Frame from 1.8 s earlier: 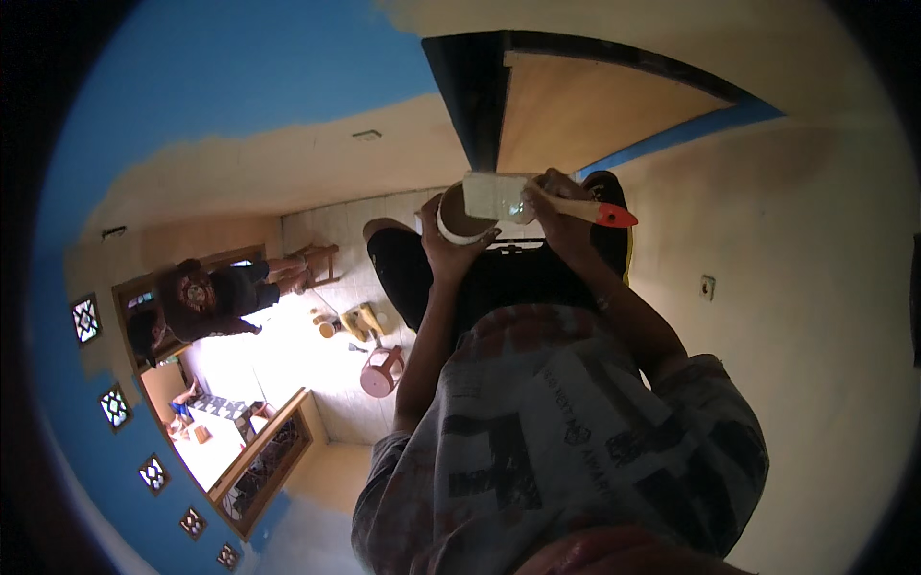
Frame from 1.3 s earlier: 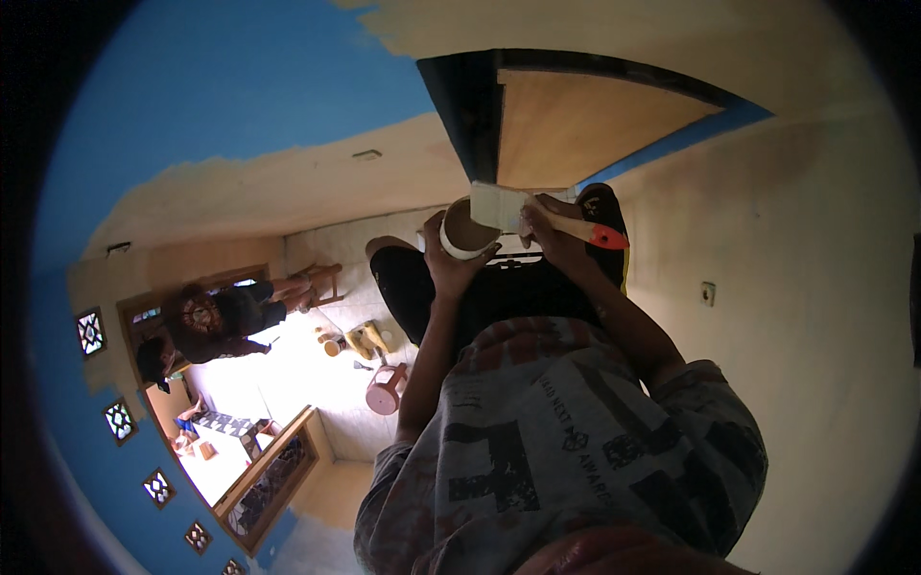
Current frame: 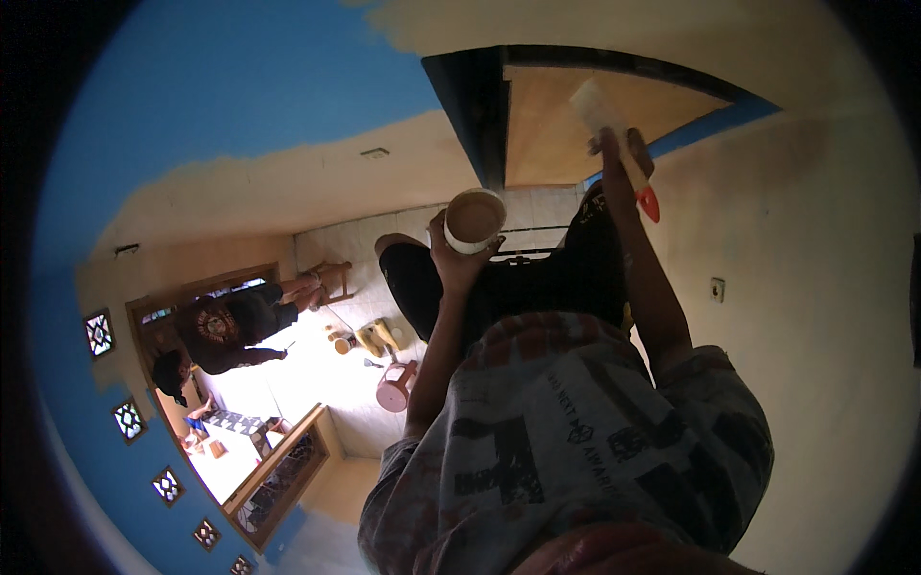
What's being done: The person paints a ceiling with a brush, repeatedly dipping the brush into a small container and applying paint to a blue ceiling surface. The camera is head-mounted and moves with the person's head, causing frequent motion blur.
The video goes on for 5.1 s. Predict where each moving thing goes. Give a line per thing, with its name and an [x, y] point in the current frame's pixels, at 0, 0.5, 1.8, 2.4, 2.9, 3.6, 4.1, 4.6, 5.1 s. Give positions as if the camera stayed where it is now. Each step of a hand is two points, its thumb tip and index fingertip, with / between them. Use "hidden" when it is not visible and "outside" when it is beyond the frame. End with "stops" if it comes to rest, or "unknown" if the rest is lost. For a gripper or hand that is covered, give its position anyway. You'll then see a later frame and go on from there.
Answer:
paintbrush with orange-tipped handle: [616, 147] [581, 83] [541, 78] [613, 86] [662, 82] [527, 41] [716, 69] [669, 50] [784, 133]
right hand: [604, 133]/[607, 138] [569, 67]/[573, 70] [528, 73]/[534, 68] [604, 65]/[617, 59] [653, 63]/[653, 66] [510, 21]/[522, 13] [703, 42]/[712, 42] [651, 25]/[657, 28] [786, 114]/[777, 111]

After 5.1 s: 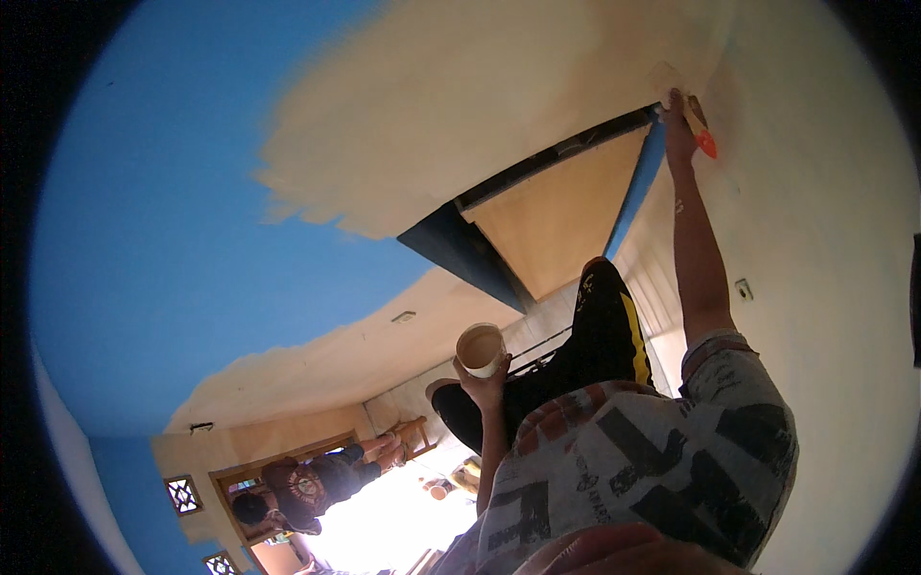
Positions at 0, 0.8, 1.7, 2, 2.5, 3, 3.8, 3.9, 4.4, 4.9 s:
paintbrush with orange-tipped handle: [686, 112] [646, 58] [657, 24] [706, 88] [484, 233] [485, 213] [623, 153] [628, 152] [449, 239] [633, 160]
right hand: [675, 94]/[669, 98] [627, 47]/[629, 51] [627, 18]/[628, 7] [687, 66]/[683, 67] [466, 231]/[470, 226] [474, 201]/[477, 203] [609, 143]/[613, 144] [615, 140]/[619, 142] [441, 240]/[441, 233] [625, 147]/[626, 153]

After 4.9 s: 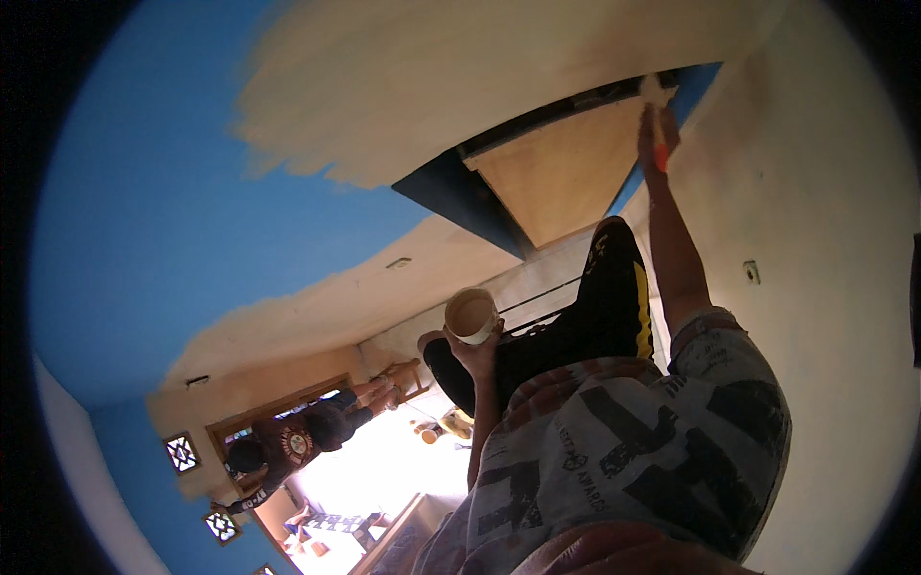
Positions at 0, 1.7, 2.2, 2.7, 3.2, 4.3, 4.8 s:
paintbrush with orange-tipped handle: [656, 122] [565, 122] [588, 140] [484, 199] [516, 275] [473, 299] [483, 282]
right hand: [649, 108]/[650, 114] [547, 116]/[549, 107] [575, 129]/[579, 128] [471, 201]/[474, 191] [500, 288]/[500, 267] [479, 320]/[471, 294] [482, 308]/[482, 283]

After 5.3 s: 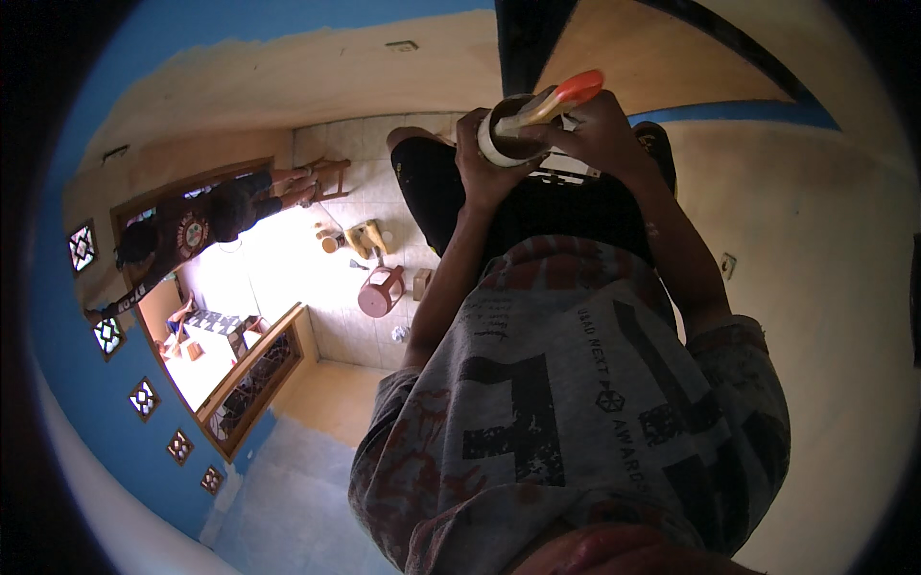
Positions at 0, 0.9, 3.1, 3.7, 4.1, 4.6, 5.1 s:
paintbrush with orange-tipped handle: [545, 108] [593, 115] outside [613, 0] [713, 50] outside [760, 52]
small white paint cup: [514, 132] [498, 125] stops
left hand: [544, 152]/[492, 114] [535, 146]/[476, 109] [520, 150]/[474, 112] stops
right hand: [529, 136]/[534, 108] [575, 108]/[582, 99] outside outside [711, 34]/[725, 35] outside [761, 30]/[773, 34]

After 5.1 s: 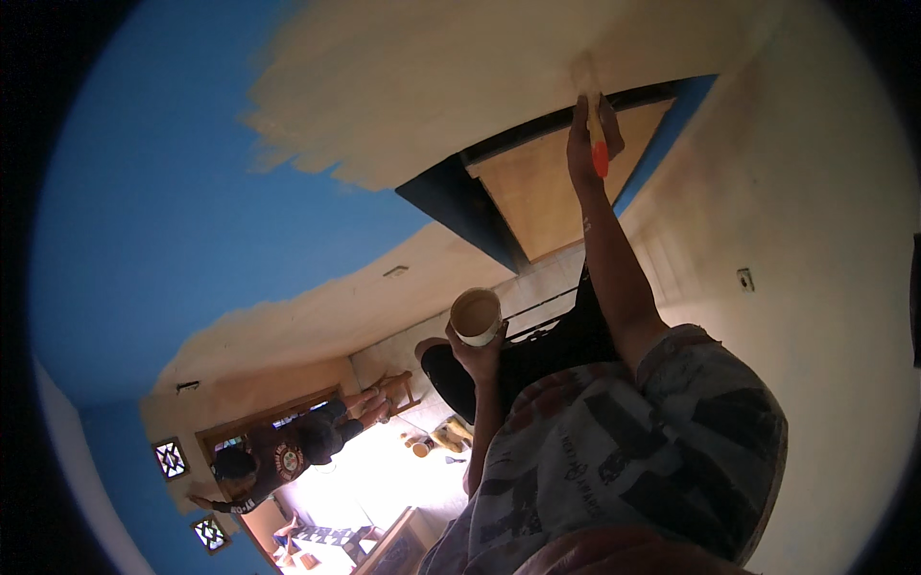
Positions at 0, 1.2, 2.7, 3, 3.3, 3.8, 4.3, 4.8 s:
paintbrush with orange-tipped handle: [593, 118] [414, 152] [724, 143] [640, 234] [651, 175] [763, 28] outside outside
right hand: [578, 101]/[588, 92] [404, 147]/[407, 131] [722, 137]/[722, 135] [646, 228]/[641, 224] [657, 170]/[654, 165] [738, 6]/[745, 14] outside outside

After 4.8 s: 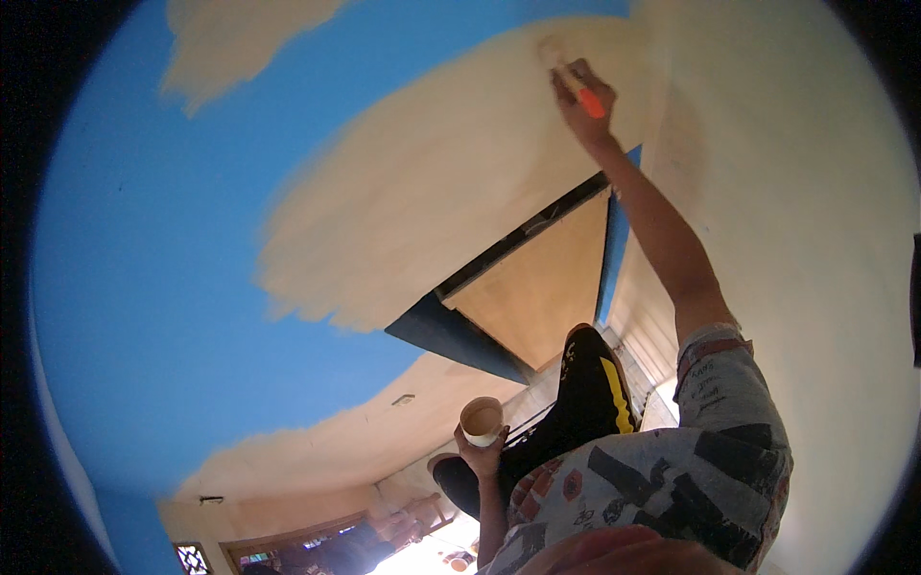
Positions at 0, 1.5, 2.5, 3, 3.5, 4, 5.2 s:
paintbrush with orange-tipped handle: [571, 79] [550, 250] [552, 348] [546, 334] [464, 360] [440, 398] [440, 419]
small white paint cup: [482, 421] [475, 422] [478, 418] [480, 416] [460, 423] [466, 422] [467, 427]
left hand: [506, 429]/[467, 421] [502, 426]/[465, 418] [503, 423]/[467, 417] [504, 423]/[467, 414] [486, 429]/[438, 419] stops
right hand: [554, 74]/[563, 69] [543, 248]/[542, 237] [550, 345]/[547, 346] [548, 331]/[543, 330] [460, 368]/[458, 358] [443, 413]/[429, 403] [452, 422]/[415, 418]

